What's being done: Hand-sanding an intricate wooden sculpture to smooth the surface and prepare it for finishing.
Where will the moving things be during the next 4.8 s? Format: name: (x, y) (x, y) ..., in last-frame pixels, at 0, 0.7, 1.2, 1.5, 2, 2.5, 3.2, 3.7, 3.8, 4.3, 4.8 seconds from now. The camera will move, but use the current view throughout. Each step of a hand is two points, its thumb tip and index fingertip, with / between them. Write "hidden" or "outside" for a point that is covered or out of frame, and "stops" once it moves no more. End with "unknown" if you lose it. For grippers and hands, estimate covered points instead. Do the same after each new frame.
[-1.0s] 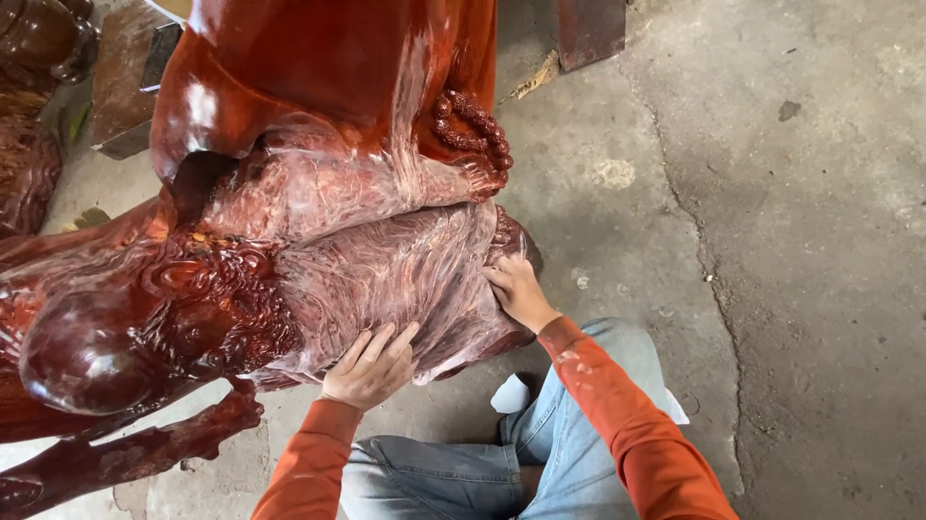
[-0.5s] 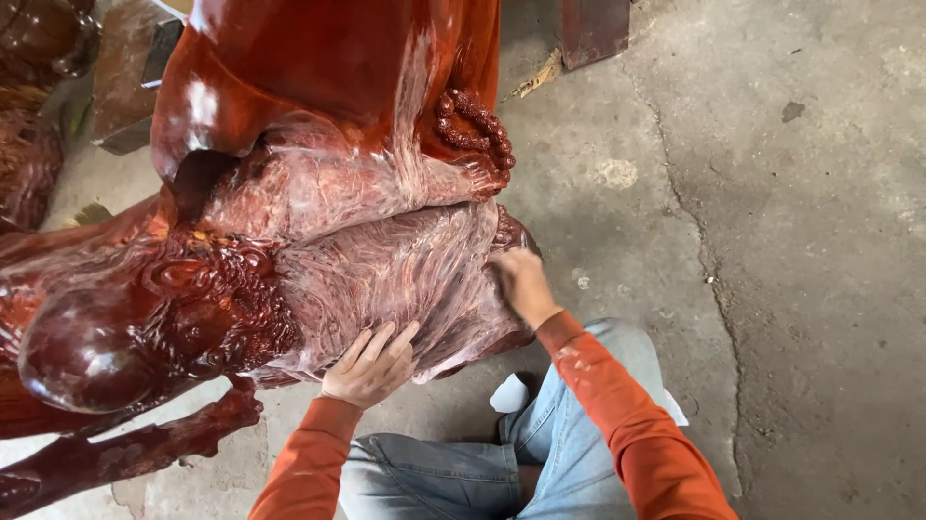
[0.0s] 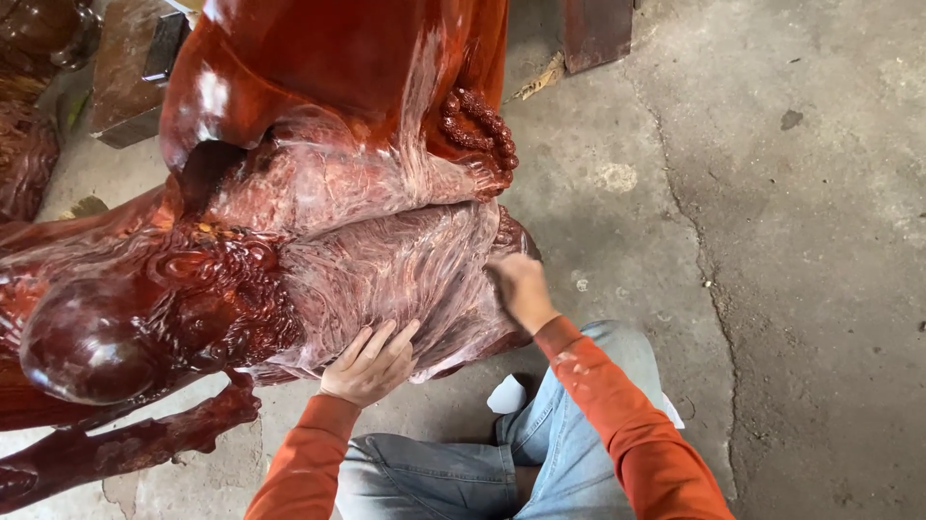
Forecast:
small piece of sandpaper: (491, 270) (491, 268) (524, 256) (511, 248) (522, 249) (513, 255) (513, 248) (524, 244) (521, 244) (514, 249) (492, 268)
right hand: (493, 268)/(482, 264) (502, 272)/(485, 267) (529, 256)/(517, 252) (518, 259)/(507, 243) (523, 258)/(519, 243) (513, 270)/(509, 248) (517, 265)/(509, 242) (526, 244)/(518, 243) (521, 248)/(519, 247) (520, 254)/(511, 248) (498, 289)/(482, 262)

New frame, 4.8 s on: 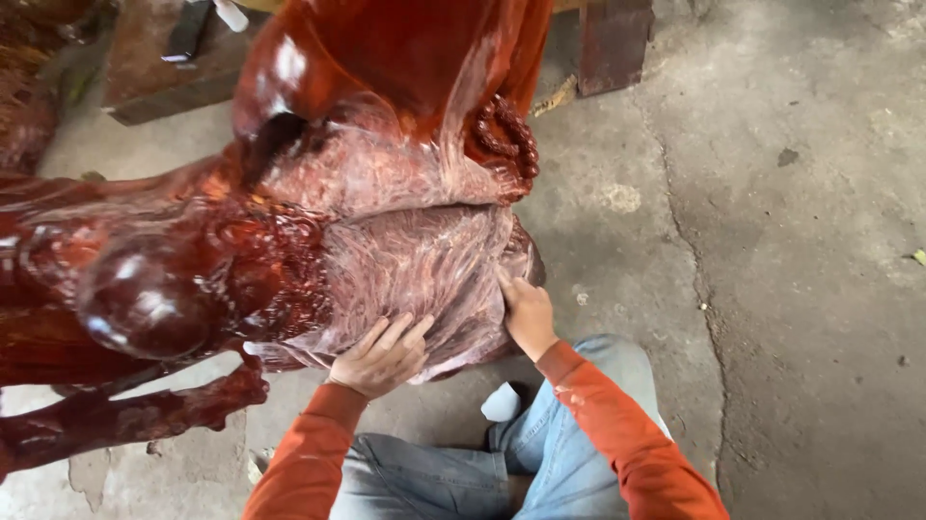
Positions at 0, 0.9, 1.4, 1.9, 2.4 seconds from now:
small piece of sandpaper: (502, 276) (517, 256) (525, 256) (518, 275) hidden
right hand: (505, 297)/(493, 270) (525, 279)/(513, 247) (533, 283)/(523, 252) (525, 289)/(511, 265) (508, 321)/(511, 320)

